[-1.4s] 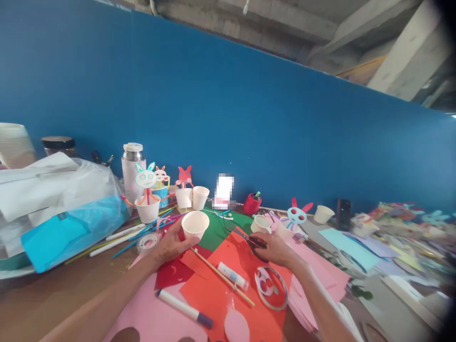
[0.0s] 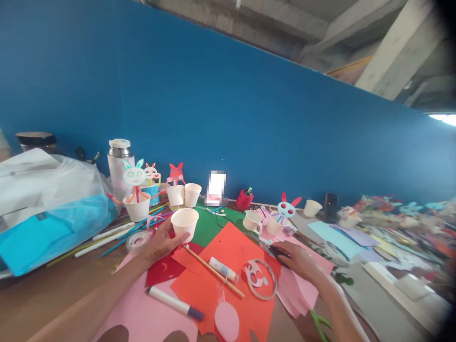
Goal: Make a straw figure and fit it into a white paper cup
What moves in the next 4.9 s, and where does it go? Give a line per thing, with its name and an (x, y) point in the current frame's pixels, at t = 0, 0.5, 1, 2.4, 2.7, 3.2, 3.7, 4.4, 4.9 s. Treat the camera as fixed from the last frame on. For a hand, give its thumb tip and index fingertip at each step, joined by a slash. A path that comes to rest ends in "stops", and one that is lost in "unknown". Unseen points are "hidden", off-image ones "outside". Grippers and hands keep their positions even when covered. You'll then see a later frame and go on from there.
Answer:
white paper cup: (185, 224) (181, 225) (185, 226) (176, 219) (179, 220) (178, 222) (183, 234) (191, 244) (187, 253)
thin wooden stick: (213, 271) (213, 271) (213, 271) (219, 236) (223, 233) (220, 236) (218, 237) (213, 240) (210, 243)
left hand: (189, 233)/(189, 217) (189, 232)/(183, 211) (191, 235)/(188, 214) (182, 227)/(174, 205) (180, 223)/(180, 209) (171, 216)/(183, 213) (177, 226)/(191, 221) (184, 232)/(194, 218) (192, 226)/(196, 225)
right hand: (281, 255)/(272, 246) (281, 255)/(274, 247) (272, 243)/(268, 243) (220, 234)/(218, 238) (221, 229)/(220, 234) (216, 230)/(218, 234) (212, 229)/(210, 229) (205, 237)/(206, 243) (201, 243)/(203, 250)

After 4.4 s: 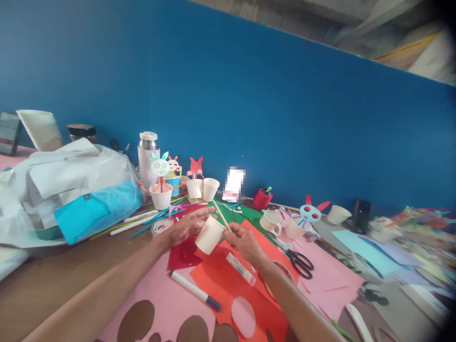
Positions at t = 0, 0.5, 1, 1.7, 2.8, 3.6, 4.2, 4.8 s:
white paper cup: (210, 236) (206, 244) (203, 253) (214, 236) (215, 235) (218, 231) (216, 234) (209, 214)
thin wooden stick: (232, 235) (228, 237) (225, 243) (235, 234) (236, 234) (239, 230) stops
left hand: (204, 223)/(213, 211) (213, 218)/(216, 218) (210, 216)/(213, 218) unknown
right hand: (224, 230)/(225, 237) (220, 236)/(222, 243) (217, 243)/(219, 250) (228, 231)/(229, 238) (228, 229)/(227, 236) (231, 226)/(232, 232) (229, 230)/(229, 236) (233, 225)/(229, 222)

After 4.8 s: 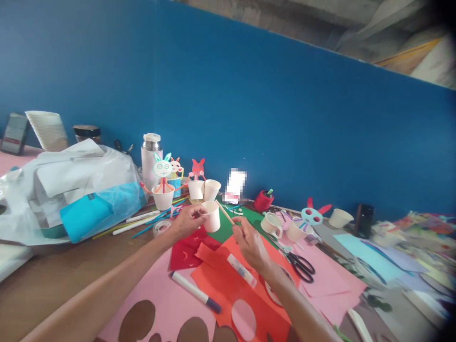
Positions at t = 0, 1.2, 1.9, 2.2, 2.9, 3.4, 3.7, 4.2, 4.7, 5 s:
white paper cup: (211, 216) (207, 207) (206, 207) (205, 206) (204, 204) (197, 200) (206, 205) (221, 215) stops
thin wooden stick: (239, 232) (234, 233) (234, 235) (234, 235) (230, 242) (232, 242) (239, 240) (246, 240) (249, 240) (247, 237)
left hand: (209, 217)/(207, 219) (205, 213)/(207, 210) (206, 216)/(211, 211) (207, 216)/(211, 209) (204, 216)/(209, 210) (200, 211)/(203, 207) (204, 214)/(206, 213) (210, 227)/(210, 229) (209, 229)/(214, 232) (200, 220)/(213, 213)
right hand: (234, 227)/(230, 224) (231, 230)/(229, 234) (232, 231)/(229, 235) (230, 232)/(229, 234) (227, 233)/(223, 243) (230, 236)/(227, 245) (232, 228)/(230, 238) (237, 221)/(237, 230) (237, 223)/(237, 227) (234, 225)/(234, 229)

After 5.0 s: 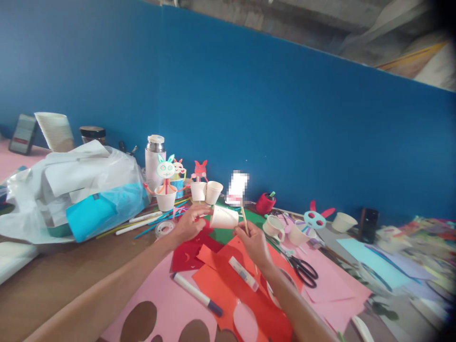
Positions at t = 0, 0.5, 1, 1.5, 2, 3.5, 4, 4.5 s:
white paper cup: (224, 218) (218, 215) (214, 208) (217, 206) (218, 205) (216, 208) (214, 211) (204, 206)
thin wooden stick: (249, 239) (243, 240) (234, 239) (233, 242) (233, 241) (234, 246) (235, 257) (239, 241)
left hand: (202, 222)/(215, 215) (209, 213)/(209, 213) (203, 208)/(204, 206) (209, 209)/(211, 209) (211, 211)/(213, 209) (213, 220)/(218, 219) (206, 215)/(209, 220) (196, 202)/(200, 201)
right hand: (237, 227)/(236, 231) (235, 230)/(232, 230) (230, 236)/(228, 245) (229, 236)/(227, 247) (230, 236)/(227, 248) (228, 236)/(227, 246) (225, 241)/(226, 253) (236, 236)/(235, 241)

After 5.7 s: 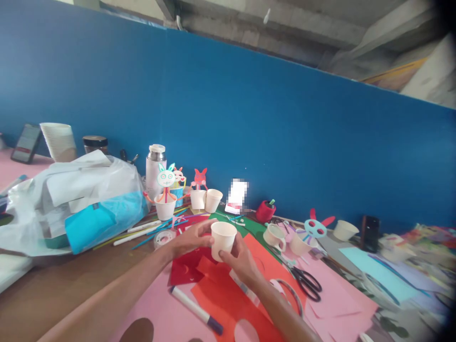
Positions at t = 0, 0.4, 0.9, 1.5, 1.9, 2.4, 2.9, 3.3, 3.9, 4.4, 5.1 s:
white paper cup: (223, 240) (212, 228) (207, 225) (203, 219) (206, 221) (202, 232) (181, 216) (169, 224) (162, 225) (190, 241) (218, 221)
white marker with dark cap: (196, 309) (196, 309) (196, 309) (196, 309) (196, 309) (206, 295) (202, 296) (211, 279) (214, 275) (223, 260) (213, 272)
left hand: (216, 237)/(221, 222) (215, 241)/(215, 217) (211, 237)/(208, 213) (206, 228)/(204, 209) (208, 229)/(208, 212) (205, 240)/(202, 220) (184, 224)/(179, 199) (173, 226)/(169, 202) (163, 229)/(162, 203) (191, 252)/(190, 220) (218, 229)/(218, 206)
right hand: (220, 250)/(224, 229) (227, 248)/(230, 228) (215, 271)/(211, 271) (215, 269)/(214, 269) (196, 310)/(208, 301) (205, 296)/(209, 293) (208, 300)/(212, 302) (214, 279)/(215, 283) (215, 273)/(216, 276) (224, 260)/(224, 261) (215, 270)/(216, 271)

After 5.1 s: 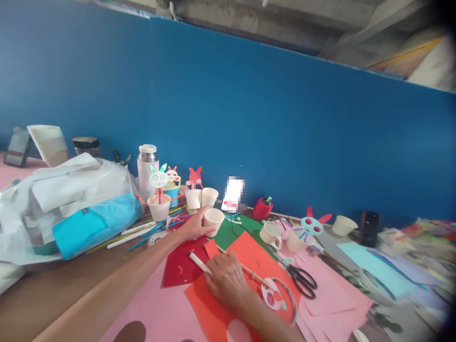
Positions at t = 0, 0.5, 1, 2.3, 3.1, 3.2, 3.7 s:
blue plastic straw: hidden hidden (177, 220) (161, 227) (179, 231) (186, 243) (205, 259)
left hand: (213, 229)/(213, 205) (210, 222)/(210, 202) (167, 213)/(171, 214) (153, 227)/(150, 234) (164, 239)/(160, 246) (166, 247)/(163, 255) (157, 222)/(152, 234)
right hand: (210, 271)/(210, 272) (209, 270)/(209, 271) (208, 273)/(208, 273) (208, 271)/(208, 274) (208, 263)/(209, 261) (212, 257)/(210, 248) (210, 264)/(210, 269)

